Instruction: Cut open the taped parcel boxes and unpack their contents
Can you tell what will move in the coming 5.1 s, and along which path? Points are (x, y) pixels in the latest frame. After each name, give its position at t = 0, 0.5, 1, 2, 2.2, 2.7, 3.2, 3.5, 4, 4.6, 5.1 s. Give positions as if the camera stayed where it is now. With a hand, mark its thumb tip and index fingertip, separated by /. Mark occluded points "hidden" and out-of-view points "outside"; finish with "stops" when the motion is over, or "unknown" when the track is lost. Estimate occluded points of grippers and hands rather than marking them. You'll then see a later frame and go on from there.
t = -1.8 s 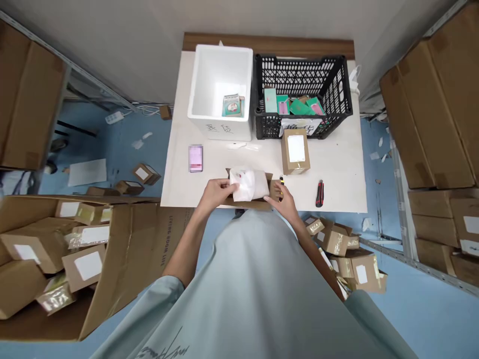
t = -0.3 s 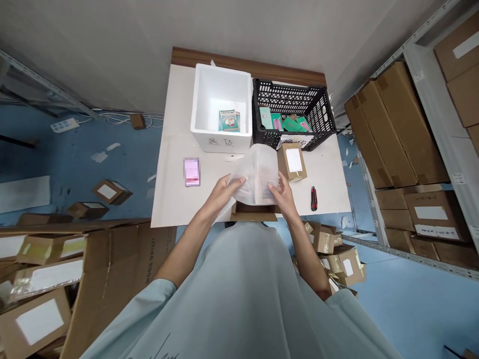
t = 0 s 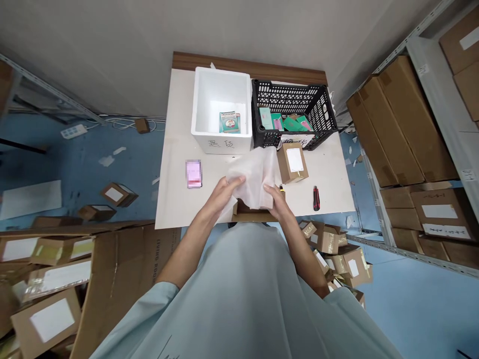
white foam wrapping sleeve: (253, 178) (276, 164) (285, 152) (259, 187) (258, 189) (267, 195) stops
pink picture booklet: (266, 179) (270, 180) (273, 172) (238, 156) (244, 158) (255, 161) (262, 164) (261, 181) (265, 183) (263, 182) (261, 183)
left hand: (246, 176)/(245, 181) (248, 173)/(241, 165) (268, 182)/(257, 174) (231, 171)/(226, 173) (237, 173)/(233, 175) (248, 178)/(242, 178) (266, 190)/(263, 182) (251, 180)/(246, 177) (255, 187)/(250, 184) (255, 186)/(243, 189) (254, 185)/(249, 183)
right hand: (264, 184)/(260, 179) (280, 173)/(273, 171) (287, 162)/(278, 161) (265, 209)/(256, 203) (261, 201)/(258, 199) (271, 165)/(271, 165) (264, 173)/(260, 175) (275, 181)/(272, 191) (276, 187)/(272, 185) (277, 185)/(279, 174) (276, 184)/(274, 179)

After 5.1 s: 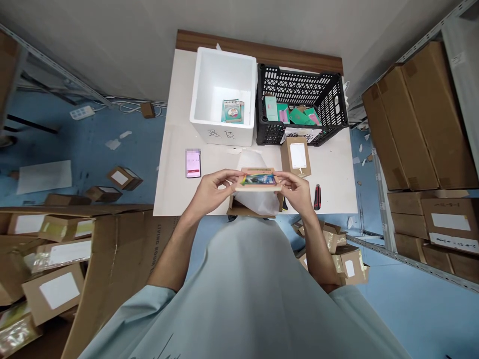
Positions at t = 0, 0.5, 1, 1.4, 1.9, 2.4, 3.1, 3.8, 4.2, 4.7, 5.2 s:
open cardboard box: (254, 206) (254, 206) (254, 206) (254, 206) (254, 206) (254, 206) (254, 206) (254, 206) (257, 203) (253, 204) (310, 251)
white foam wrapping sleeve: (256, 196) (256, 196) (256, 196) (256, 196) (256, 196) (256, 196) (258, 186) (254, 198) (256, 200) (253, 200) (302, 236)
pink picture booklet: (258, 179) (257, 176) (254, 187) (253, 184) (250, 174) (237, 95) stops
left hand: (246, 182)/(243, 179) (241, 169)/(239, 181) (241, 188)/(235, 180) (235, 182)/(231, 172) (226, 176)/(222, 161) (207, 107)/(186, 85) (252, 186)/(259, 183) (253, 205)/(257, 204) (243, 197)/(242, 192) (238, 203)/(232, 196) (275, 222)/(273, 205)
right hand: (272, 182)/(271, 176) (273, 171)/(269, 183) (264, 189)/(263, 184) (262, 183)/(260, 178) (261, 177)/(258, 168) (249, 103)/(255, 99) (270, 188)/(263, 189) (260, 206)/(254, 203) (273, 200)/(272, 196) (267, 207)/(271, 199) (306, 260)/(311, 247)

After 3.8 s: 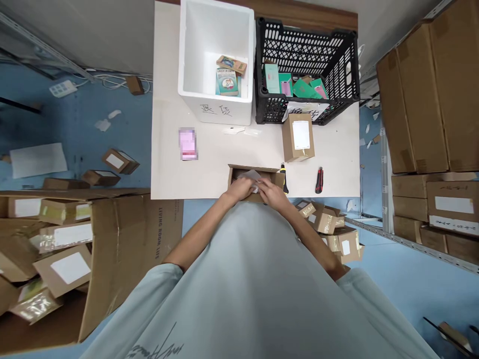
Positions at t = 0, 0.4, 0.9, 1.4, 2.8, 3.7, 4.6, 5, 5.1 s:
open cardboard box: (255, 182) (255, 185) (251, 186) (313, 236) hidden hidden hidden hidden hidden
white foam wrapping sleeve: (253, 181) (254, 183) (252, 182) (304, 219) hidden hidden hidden hidden hidden
taped parcel box with white label: (299, 137) (299, 137) (299, 137) (299, 137) (299, 137) (297, 139) (262, 153) (251, 178) (252, 178)
left hand: (252, 188)/(256, 187) (241, 180)/(240, 175) (236, 186)/(230, 179) (275, 206)/(273, 188) (314, 237)/(306, 225) (226, 173)/(230, 167) (228, 170)/(218, 155) (236, 191)/(230, 173) (237, 192)/(228, 173)
right hand: (260, 189)/(253, 186) (273, 183)/(272, 179) (267, 190)/(271, 182) (306, 242)/(311, 230) (359, 255)/(353, 246) (286, 159)/(308, 148) (275, 175)/(279, 148) (267, 188)/(266, 163) (266, 189)/(275, 162)

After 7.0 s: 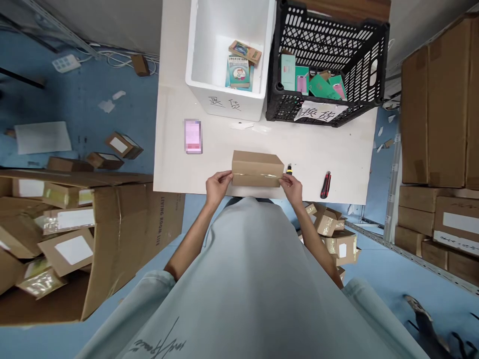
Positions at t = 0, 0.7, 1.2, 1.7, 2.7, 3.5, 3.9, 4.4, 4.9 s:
taped parcel box with white label: (257, 170) (256, 177) (260, 173) (258, 170) (259, 176) (270, 183) (275, 184) (270, 181) (250, 179)
left hand: (232, 175)/(232, 172) (230, 180)/(231, 175) (237, 182)/(238, 177) (235, 178)/(236, 175) (233, 175)/(235, 174) (262, 190)/(265, 185) (274, 199)/(280, 189) (260, 190)/(262, 187) (225, 179)/(223, 179)

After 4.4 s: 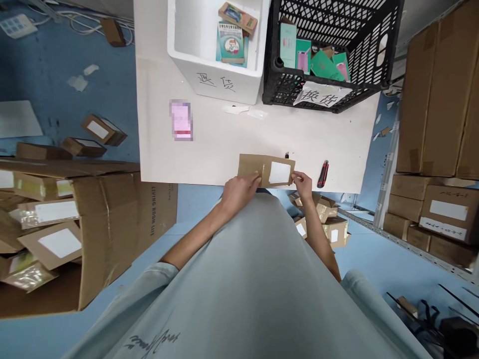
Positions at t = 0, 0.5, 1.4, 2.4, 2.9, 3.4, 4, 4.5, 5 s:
taped parcel box with white label: (266, 171) (245, 169) (251, 169) (251, 166) stops
yellow and black utility knife: (287, 156) (287, 156) (287, 156) (287, 156) (285, 169) (223, 165) (184, 172) (182, 170) (183, 166)
left hand: (257, 180)/(259, 177) (219, 169)/(217, 169) (232, 172)/(224, 173) (226, 167)/(223, 164) (230, 168)/(229, 161) stops
right hand: (291, 172)/(291, 173) (267, 174)/(264, 173) (274, 172)/(272, 171) (279, 165)/(277, 166) (287, 170)/(290, 164) (262, 159)/(265, 160) (238, 173)/(244, 165) (238, 171)/(245, 165) (236, 167)/(241, 161)

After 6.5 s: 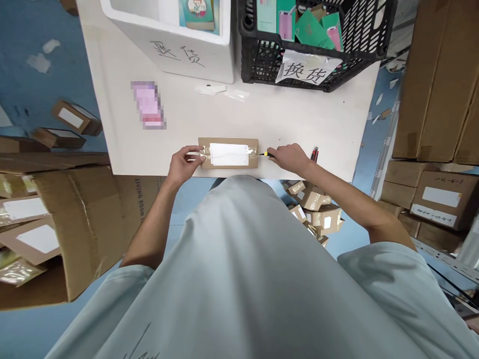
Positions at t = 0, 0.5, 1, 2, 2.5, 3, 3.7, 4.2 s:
taped parcel box with white label: (228, 154) (222, 154) (243, 151) (247, 150) (247, 150) (248, 150) (249, 150) (245, 146)
yellow and black utility knife: (268, 155) (262, 161) (271, 157) (236, 162) (236, 161) (232, 165) (273, 169) (270, 154)
left hand: (207, 157)/(202, 151) (197, 157)/(191, 150) (224, 157)/(224, 153) (232, 136)/(227, 139) (232, 139)/(227, 137) (233, 139)/(227, 138) (243, 144)/(242, 134) (262, 157)/(266, 148)
right hand: (270, 158)/(271, 153) (260, 149)/(258, 157) (264, 157)/(262, 155) (228, 164)/(233, 152) (229, 163)/(235, 150) (227, 166)/(234, 155) (267, 171)/(275, 161) (267, 157)/(274, 143)

